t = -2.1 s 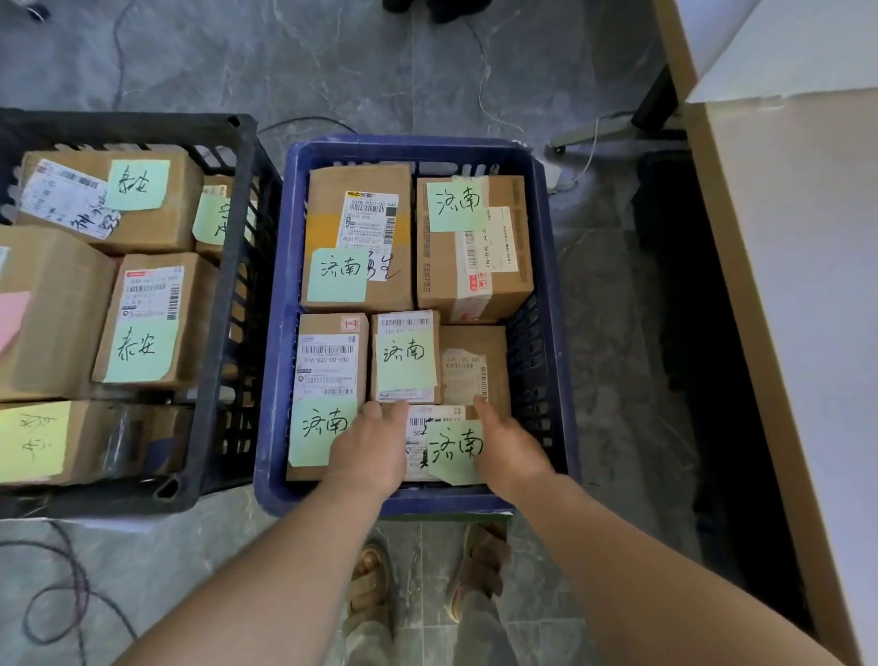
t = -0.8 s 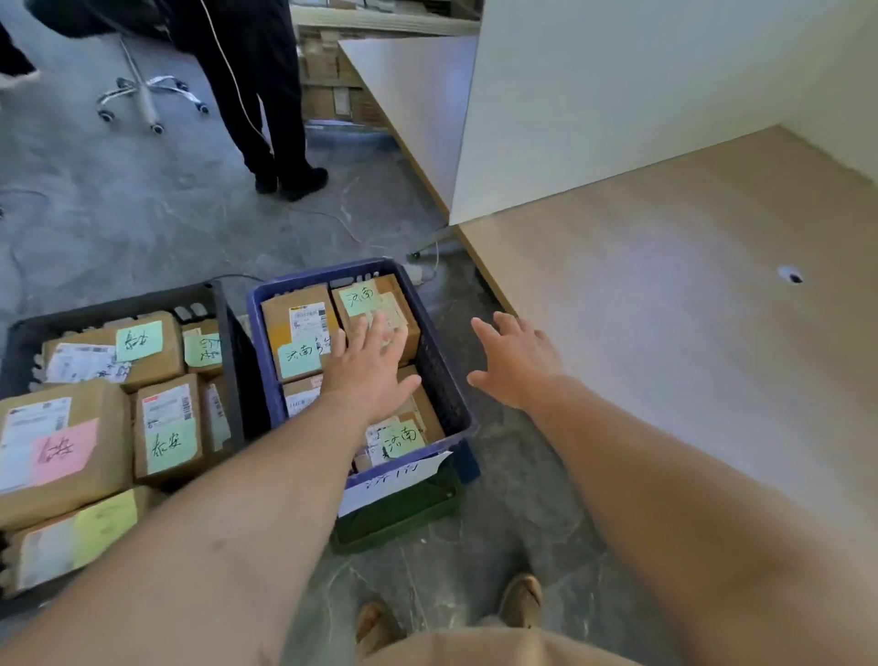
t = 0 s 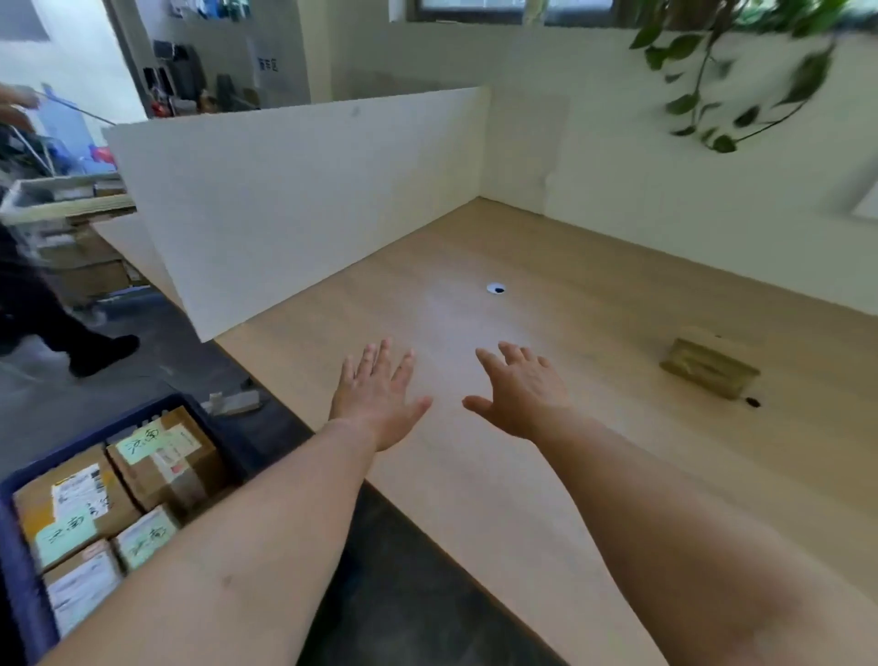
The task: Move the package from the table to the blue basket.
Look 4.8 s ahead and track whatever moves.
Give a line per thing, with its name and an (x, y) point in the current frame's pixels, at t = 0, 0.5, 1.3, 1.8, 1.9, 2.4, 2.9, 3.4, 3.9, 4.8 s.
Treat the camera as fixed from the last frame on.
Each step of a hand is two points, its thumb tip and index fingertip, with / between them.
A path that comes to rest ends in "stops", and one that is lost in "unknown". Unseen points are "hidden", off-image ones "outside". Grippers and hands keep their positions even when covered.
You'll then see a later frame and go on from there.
small cardboard box with green note and yellowish tape: (711, 368) (711, 368) (711, 368) (718, 366) (718, 365) (713, 391) (663, 400) (551, 381) (392, 371) (180, 377)
left hand: (428, 388)/(409, 341) (631, 405)/(611, 356) (726, 343)/(717, 314) (710, 344)/(689, 320) (708, 352)/(690, 315) (719, 359)/(688, 340) (646, 396)/(633, 337) (535, 375)/(517, 377) (368, 394)/(326, 333) (145, 392)/(140, 386)
right hand: (463, 394)/(480, 343) (674, 403)/(694, 366) (779, 367)/(811, 358) (752, 362)/(770, 368) (749, 368)/(787, 356) (757, 364)/(777, 365) (726, 412)/(744, 351) (593, 374)/(603, 378) (427, 370)/(429, 330) (193, 379)/(177, 330)

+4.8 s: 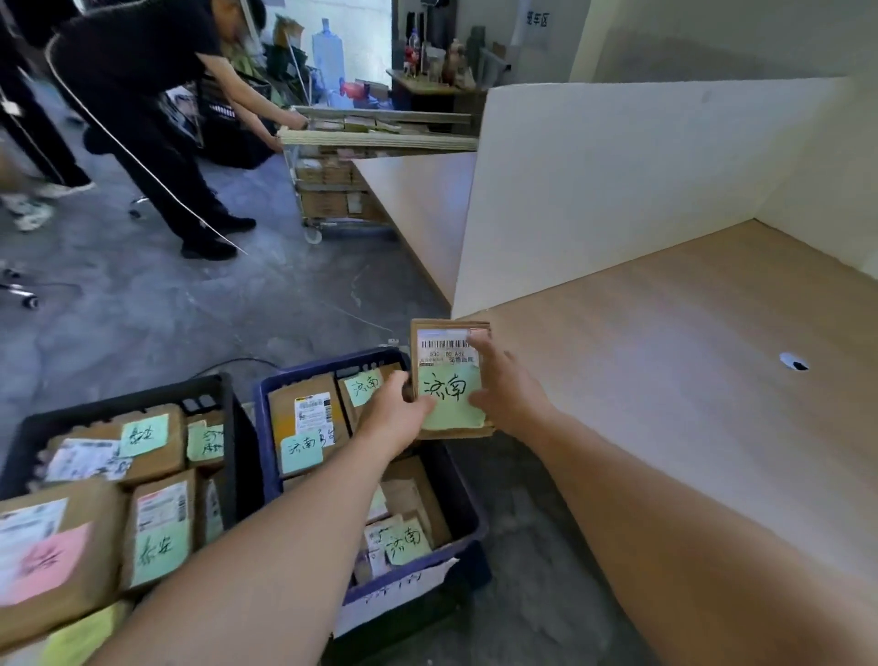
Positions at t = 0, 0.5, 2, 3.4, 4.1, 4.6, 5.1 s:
small cardboard box with green note and yellowish tape: (451, 378) (387, 406) (402, 468) stops
left hand: (430, 392)/(419, 378) (374, 437)/(351, 387) (391, 501)/(385, 465) (326, 491)/(313, 453) (326, 461)/(321, 430) (234, 483)/(211, 444) (18, 607)/(2, 549)
right hand: (474, 392)/(468, 330) (411, 422)/(393, 380) (425, 487)/(412, 453) (363, 496)/(354, 442) (355, 450)/(342, 411) (260, 472)/(246, 420) (61, 585)/(48, 531)

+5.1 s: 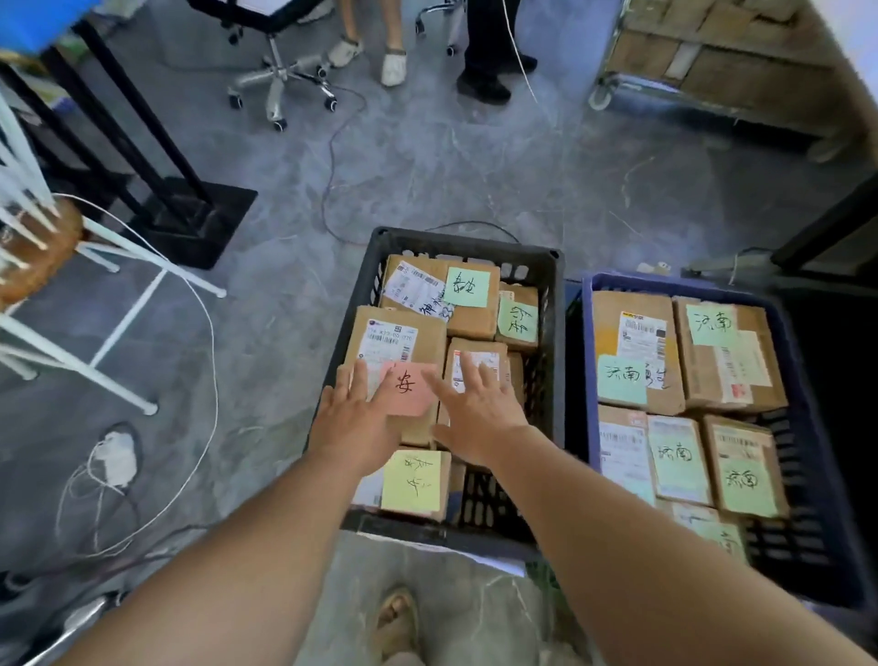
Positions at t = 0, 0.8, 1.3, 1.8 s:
left hand: (397, 421)/(389, 358) (395, 478)/(375, 383) (423, 519)/(430, 467) (436, 492)/(445, 450)
right hand: (433, 422)/(426, 362) (445, 435)/(454, 375) (462, 449)/(461, 395) (473, 451)/(457, 402)

